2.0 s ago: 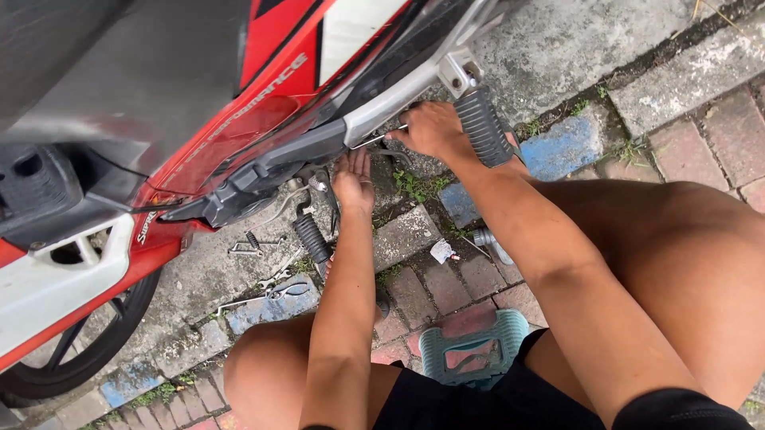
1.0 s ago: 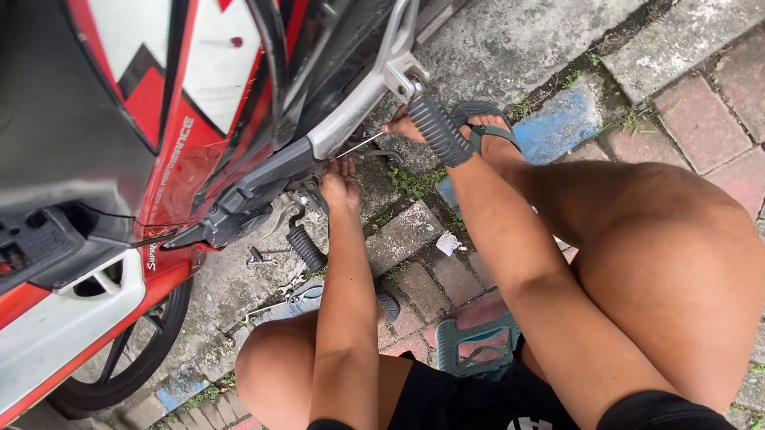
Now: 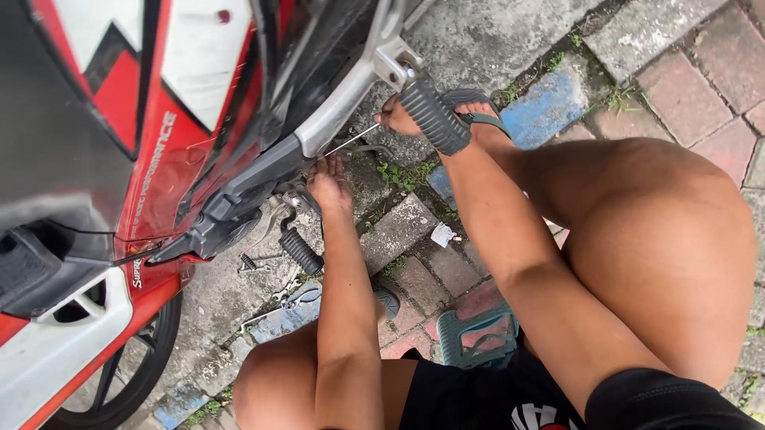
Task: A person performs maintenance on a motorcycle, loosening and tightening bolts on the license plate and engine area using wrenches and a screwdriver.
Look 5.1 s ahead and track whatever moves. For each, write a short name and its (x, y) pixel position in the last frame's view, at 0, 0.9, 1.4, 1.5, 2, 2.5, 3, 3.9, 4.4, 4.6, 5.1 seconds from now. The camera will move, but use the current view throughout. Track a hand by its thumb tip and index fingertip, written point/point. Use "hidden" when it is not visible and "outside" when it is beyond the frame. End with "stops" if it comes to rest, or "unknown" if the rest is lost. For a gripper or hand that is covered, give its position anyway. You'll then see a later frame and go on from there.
long silver offset ring wrench: (351, 140) (354, 166) (355, 158) (359, 154) (359, 151) (358, 141) (363, 139) (371, 137) (363, 139) (359, 140) (350, 193)
left hand: (318, 155)/(318, 155) (317, 167)/(313, 164) (319, 165)/(315, 166) (320, 166)/(317, 167) (321, 171)/(323, 168) (324, 169)/(322, 162) (323, 163)/(323, 160) (346, 146)/(344, 136) (342, 111)/(343, 106) (350, 123)/(353, 118) (354, 180)/(356, 180)
right hand: (378, 110)/(388, 123) (386, 155)/(386, 165) (387, 141)/(385, 151) (392, 133)/(390, 144) (387, 123)/(392, 132) (390, 104)/(393, 87) (388, 112)/(398, 108) (389, 119)/(395, 127) (389, 124)/(400, 137) (382, 122)/(395, 136) (381, 193)/(399, 184)

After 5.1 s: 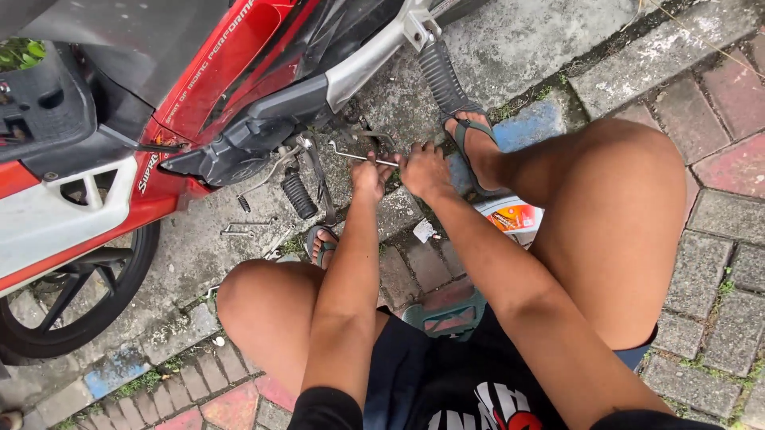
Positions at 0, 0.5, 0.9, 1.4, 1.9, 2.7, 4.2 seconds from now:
long silver offset ring wrench: (365, 159) (375, 169) (367, 161) (376, 166) (375, 156) (377, 136) (395, 118)
left hand: (368, 152)/(369, 155) (368, 162)/(375, 164) (370, 158)/(371, 156) (350, 146)/(359, 148) (350, 148)/(359, 150) (349, 145)/(347, 143) (350, 142)/(341, 146)
right hand: (398, 155)/(413, 154) (400, 187)/(409, 176) (399, 191)/(397, 173) (400, 186)/(399, 178) (396, 161)/(390, 156) (401, 124)/(400, 124) (426, 82)/(430, 93)

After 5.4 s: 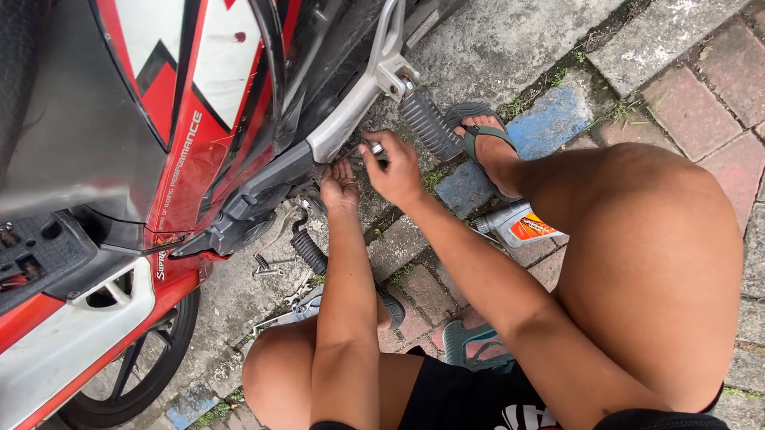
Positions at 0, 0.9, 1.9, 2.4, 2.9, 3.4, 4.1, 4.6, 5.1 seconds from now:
long silver offset ring wrench: (359, 149) (309, 197) (381, 194) (376, 224) (351, 205) (365, 190) (388, 181) (382, 210) (364, 295)
teal plastic stool: (478, 346) (478, 346) (478, 346) (478, 346) (446, 334) (423, 325) (658, 270) stops
left hand: (326, 164)/(329, 165) (302, 220)/(302, 203) (358, 214)/(360, 205) (332, 242)/(336, 241) (288, 199)/(302, 202) (319, 161)/(327, 167) (346, 145)/(352, 152) (349, 207)/(355, 201) (320, 316)/(323, 300)
right hand: (364, 145)/(363, 136) (296, 221)/(296, 206) (400, 189)/(398, 194) (524, 273)/(510, 256) (598, 254)/(589, 242) (478, 252)/(483, 233) (439, 224)/(431, 200) (416, 243)/(426, 234) unknown

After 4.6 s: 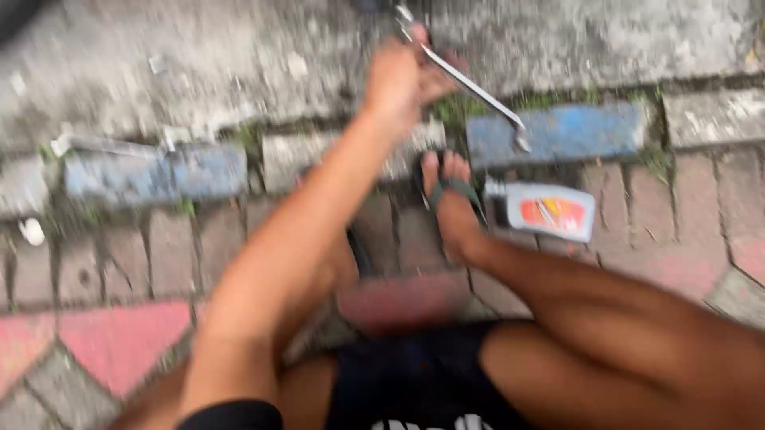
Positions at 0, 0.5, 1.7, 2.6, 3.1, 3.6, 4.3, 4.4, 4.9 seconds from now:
long silver offset ring wrench: (466, 82) (434, 142) outside outside outside outside outside outside outside
left hand: (429, 39)/(436, 42) (361, 91)/(376, 77) outside outside outside outside outside outside outside

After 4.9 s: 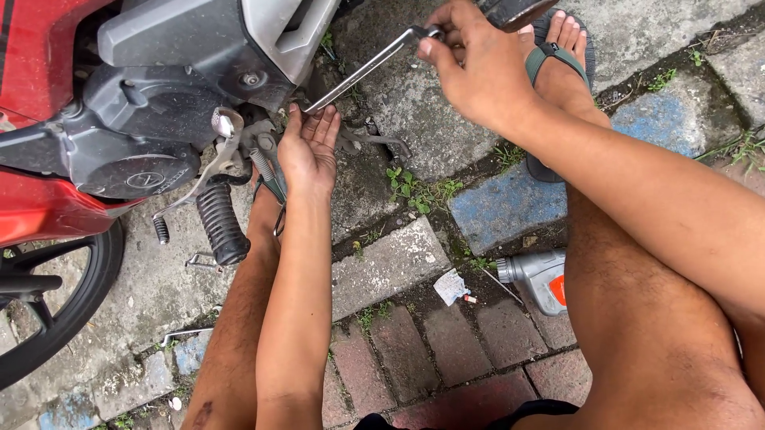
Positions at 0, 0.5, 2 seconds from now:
long silver offset ring wrench: (361, 72) (367, 100) (377, 58)
left hand: (291, 112)/(304, 107) (296, 109)/(305, 107) (311, 98)/(320, 98)
right hand: (432, 49)/(433, 31) (443, 97)/(437, 94) (449, 33)/(448, 15)

